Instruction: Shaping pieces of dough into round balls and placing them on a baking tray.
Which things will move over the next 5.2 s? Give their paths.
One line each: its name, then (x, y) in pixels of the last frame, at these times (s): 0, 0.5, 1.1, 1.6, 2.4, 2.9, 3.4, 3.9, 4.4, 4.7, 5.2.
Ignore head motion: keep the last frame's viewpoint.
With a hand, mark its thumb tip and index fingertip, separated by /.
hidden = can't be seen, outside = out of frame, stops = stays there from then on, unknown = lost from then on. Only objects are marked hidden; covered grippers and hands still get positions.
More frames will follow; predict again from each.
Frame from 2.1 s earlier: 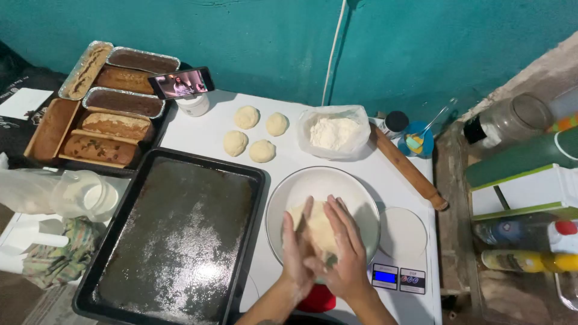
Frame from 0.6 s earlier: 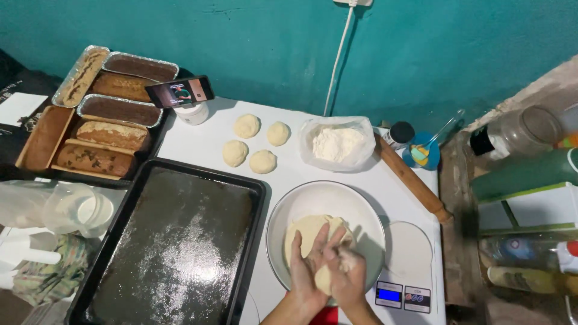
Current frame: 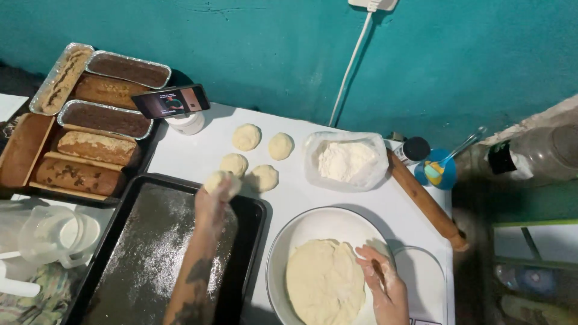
round dough ball: (221, 185) (208, 159) stops
round dough ball: hidden hidden hidden hidden hidden hidden hidden (329, 267) (336, 256) (342, 254) (338, 262)
large dough mass: (324, 282) (324, 282) (324, 282) (324, 282) (324, 282) (329, 283) (336, 303) (334, 312) (340, 312) (341, 308) (338, 305)
white mixing bowl: (331, 270) (331, 270) (331, 270) (331, 270) (331, 270) (331, 270) (334, 281) (335, 284) (342, 283) stops
left hand: (228, 177)/(224, 175) (209, 169)/(218, 141) (310, 263)/(323, 249) (317, 263)/(327, 256) (348, 262)/(350, 257) (358, 303)/(359, 287) (331, 297)/(312, 245) (344, 302)/(337, 254) (358, 301)/(354, 273) (348, 278)/(339, 263) (351, 278)/(351, 264)
right hand: (369, 266)/(364, 251) (343, 248)/(347, 236) (330, 163)/(335, 144) (349, 146)/(352, 146) (357, 256)/(339, 256) (360, 243)/(360, 234) (322, 274)/(326, 252) (327, 282)/(325, 269) (325, 252)/(330, 231) (340, 268)/(344, 239) (349, 271)/(335, 246)

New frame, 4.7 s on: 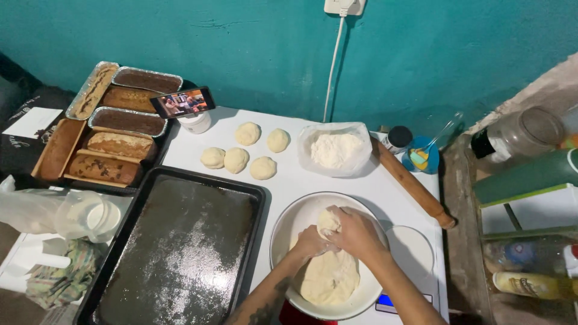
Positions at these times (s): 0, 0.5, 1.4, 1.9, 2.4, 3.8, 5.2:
round dough ball: (328, 223) (327, 235) (345, 237) (354, 238) (368, 234) (345, 244) (342, 257)
large dough mass: (330, 274) (328, 274) (330, 269) (329, 267) (330, 266) (314, 253) (314, 253)
left hand: (338, 251)/(330, 240) (340, 250)/(342, 240) (349, 245)/(346, 230) (344, 243)/(338, 238) (338, 249)/(330, 193) (302, 225)/(318, 218) (304, 238)/(328, 224)
right hand: (325, 235)/(329, 210) (338, 243)/(323, 220) (340, 236)/(318, 212) (359, 240)/(360, 238) (362, 237)/(348, 224) (349, 229)/(349, 227) (330, 241)/(333, 238)

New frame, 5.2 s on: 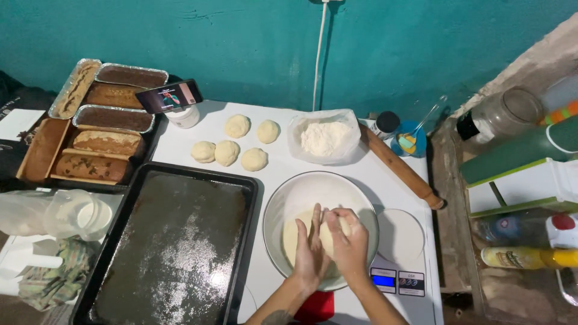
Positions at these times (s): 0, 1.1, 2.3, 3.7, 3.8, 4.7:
round dough ball: (332, 235) (356, 253) (408, 242) (408, 242) (408, 242) (422, 234)
left hand: (295, 219)/(319, 206) (309, 217)/(319, 211) (330, 266)/(311, 216) (370, 252)/(366, 224) (391, 251)/(389, 225) (417, 238)/(412, 211)
right hand: (321, 220)/(324, 218) (367, 233)/(367, 234) (317, 272)/(323, 263) (403, 231)/(408, 227) (413, 228)/(419, 226) (424, 232)/(423, 227)

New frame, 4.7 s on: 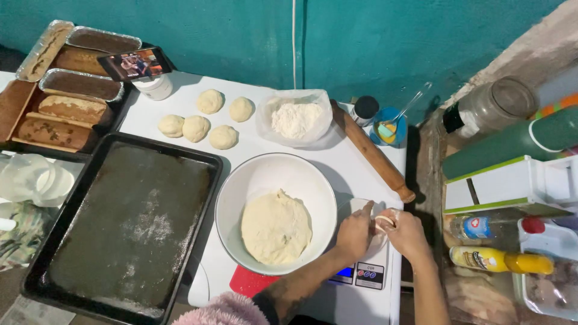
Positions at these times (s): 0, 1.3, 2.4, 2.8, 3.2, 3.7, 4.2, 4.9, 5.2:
round dough ball: (377, 226) hidden (359, 226) (359, 226) (359, 226) (378, 224) hidden hidden hidden
left hand: (371, 229)/(370, 201) (357, 211)/(363, 205) (241, 217)/(254, 209) (253, 234)/(257, 219) (286, 231)/(290, 215) (375, 230)/(373, 204) (379, 232)/(380, 197) (351, 233)/(354, 213) (332, 235)/(330, 198)
right hand: (380, 223)/(380, 218) (361, 227)/(363, 203) (274, 245)/(272, 235) (275, 236)/(278, 229) (371, 219)/(376, 208) (381, 219)/(381, 214) (414, 207)/(413, 199) (344, 241)/(367, 213) (321, 242)/(331, 214)

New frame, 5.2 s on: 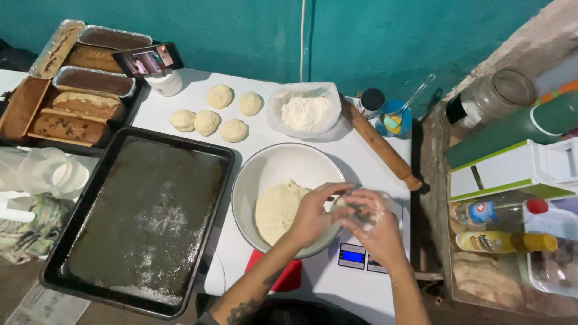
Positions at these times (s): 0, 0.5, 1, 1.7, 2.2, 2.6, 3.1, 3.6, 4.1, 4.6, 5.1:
round dough ball: hidden (374, 212) (374, 212) (399, 203) (292, 225) (307, 217) (242, 243) (238, 237) (238, 223) (264, 233) (245, 236)
left hand: (353, 217)/(350, 181) (297, 210)/(301, 191) (295, 209)/(294, 188) (324, 217)/(323, 196) (269, 199)/(299, 198) (262, 217)/(281, 202) (215, 204)/(248, 182) (220, 202)/(261, 182) (222, 197)/(262, 179) (228, 206)/(268, 191) (226, 196)/(272, 183)
right hand: (341, 224)/(350, 198) (385, 212)/(390, 193) (407, 221)/(414, 209) (409, 197)/(402, 194) (328, 221)/(350, 195) (328, 193)/(316, 197) (222, 252)/(229, 218) (240, 223)/(261, 205) (256, 225)/(259, 212) (243, 230)/(256, 227) (224, 236)/(234, 224)

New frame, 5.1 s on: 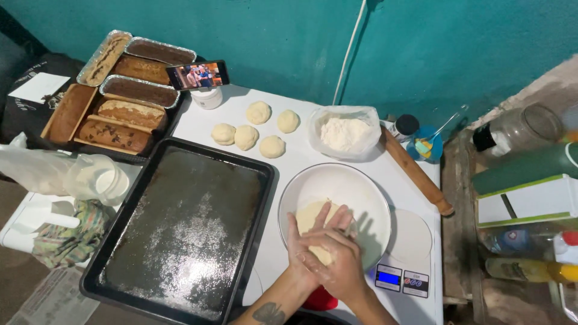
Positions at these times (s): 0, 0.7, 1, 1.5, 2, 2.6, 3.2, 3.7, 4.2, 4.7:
round dough ball: (321, 254) (330, 252) (330, 234) (322, 236) (322, 189) (228, 95) (231, 105) stops
left hand: (291, 212)/(337, 202) (293, 213)/(343, 210) (328, 219)/(326, 199) (294, 199)/(340, 206) (304, 180)/(311, 177) (231, 90)/(225, 90) (257, 141)/(257, 135) (277, 158)/(288, 158) (325, 178)/(336, 176) (342, 195)/(340, 186)
right hand: (301, 253)/(306, 241) (310, 242)/(314, 239) (350, 215)/(341, 190) (315, 220)/(314, 218) (327, 177)/(325, 170) (336, 183)/(334, 180) (337, 120)/(337, 106) (348, 112)/(350, 105) (339, 196)/(336, 189) (347, 194)/(334, 196)

